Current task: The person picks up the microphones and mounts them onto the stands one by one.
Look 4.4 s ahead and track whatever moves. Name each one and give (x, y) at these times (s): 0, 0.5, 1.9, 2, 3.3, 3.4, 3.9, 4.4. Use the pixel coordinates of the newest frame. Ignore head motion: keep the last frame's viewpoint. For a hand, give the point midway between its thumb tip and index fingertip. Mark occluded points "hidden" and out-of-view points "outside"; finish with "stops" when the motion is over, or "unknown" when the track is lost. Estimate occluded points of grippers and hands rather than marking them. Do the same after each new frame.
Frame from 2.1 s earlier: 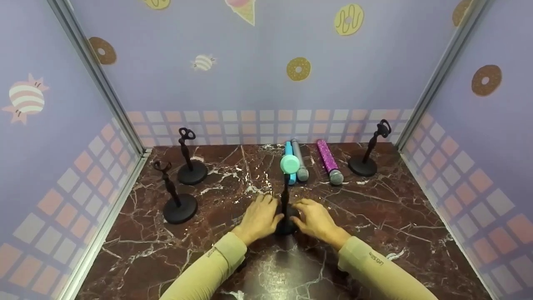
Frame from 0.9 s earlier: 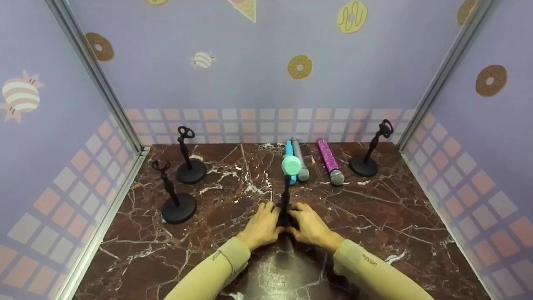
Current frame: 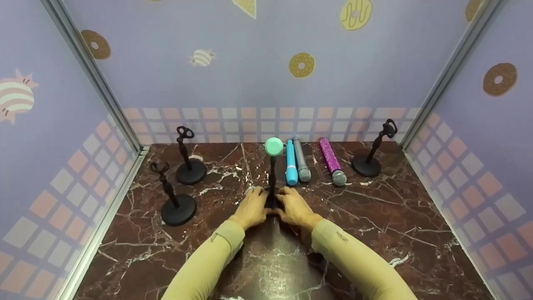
mint green microphone: (274, 147) (266, 137) (261, 124) stops
black microphone stand: (272, 182) (266, 172) (261, 160) stops
left hand: (267, 198) (262, 188) (256, 179) (256, 178) (277, 171) (279, 171) (285, 170) (285, 169)
right hand: (273, 199) (268, 190) (263, 179) (263, 180) (321, 160) (331, 157) (364, 150) (376, 143)

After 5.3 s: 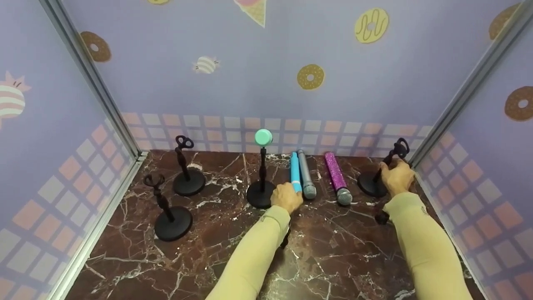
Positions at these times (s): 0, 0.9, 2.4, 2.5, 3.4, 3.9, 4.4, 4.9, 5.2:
blue microphone: (296, 175) (294, 180) (297, 204) (298, 204) (297, 211) (297, 210) (299, 202) (301, 197) (303, 194)
black microphone stand: (382, 168) (384, 175) (386, 194) (387, 194) (384, 199) (381, 205) (378, 206) (369, 209) (363, 210)
left hand: (293, 189) (294, 196) (291, 203) (293, 202) (296, 211) (295, 207) (293, 198) (292, 194) (294, 191)
right hand: (383, 158) (383, 166) (383, 183) (383, 183) (383, 188) (379, 192) (376, 192) (367, 197) (359, 198)

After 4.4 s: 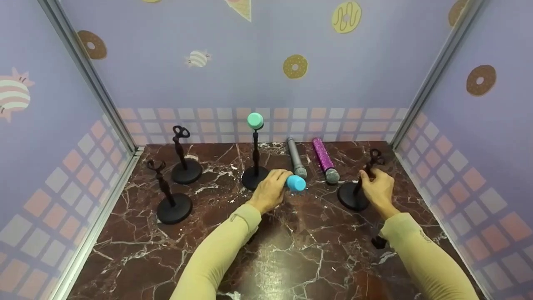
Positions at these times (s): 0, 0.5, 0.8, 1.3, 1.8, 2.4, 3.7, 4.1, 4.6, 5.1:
blue microphone: (291, 181) (292, 175) (294, 172) (289, 163) (289, 154) (297, 155) (303, 167) (301, 171) (301, 175) (301, 167)
black microphone stand: (362, 180) (354, 183) (349, 184) (333, 189) (317, 193) (302, 197) (294, 200) stops
left hand: (285, 177) (284, 173) (286, 170) (289, 163) (289, 156) (298, 152) (299, 164) (298, 166) stops
right hand: (359, 167) (352, 172) (344, 173) (330, 179) (312, 184) (298, 188) (288, 189) stops

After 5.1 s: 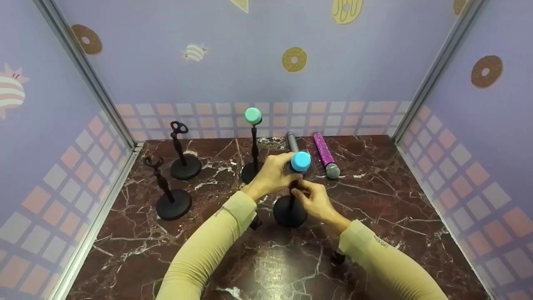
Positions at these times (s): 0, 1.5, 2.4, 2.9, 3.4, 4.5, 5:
left hand: (299, 164) (297, 177) (297, 181) (295, 186) stops
right hand: (288, 185) (289, 185) (288, 204) (289, 209) stops

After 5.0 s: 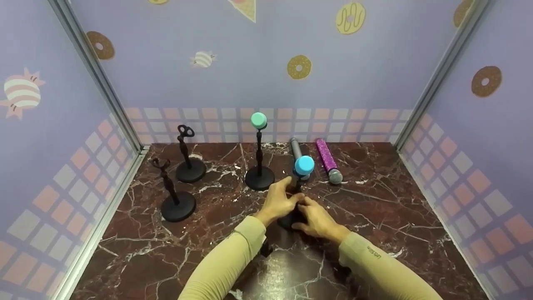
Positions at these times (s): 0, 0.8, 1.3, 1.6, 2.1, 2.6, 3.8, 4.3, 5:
right hand: (291, 213) (290, 213) (290, 213) (291, 213) (291, 213) (291, 213) (292, 213) (291, 213) (294, 188)

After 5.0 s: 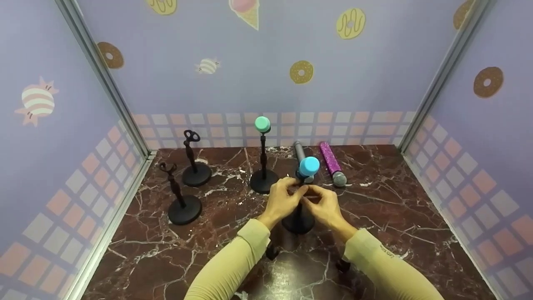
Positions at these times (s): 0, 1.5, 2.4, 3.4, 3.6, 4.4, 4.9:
blue microphone: (308, 167) (308, 155) (308, 151) stops
left hand: (302, 183) (304, 176) stops

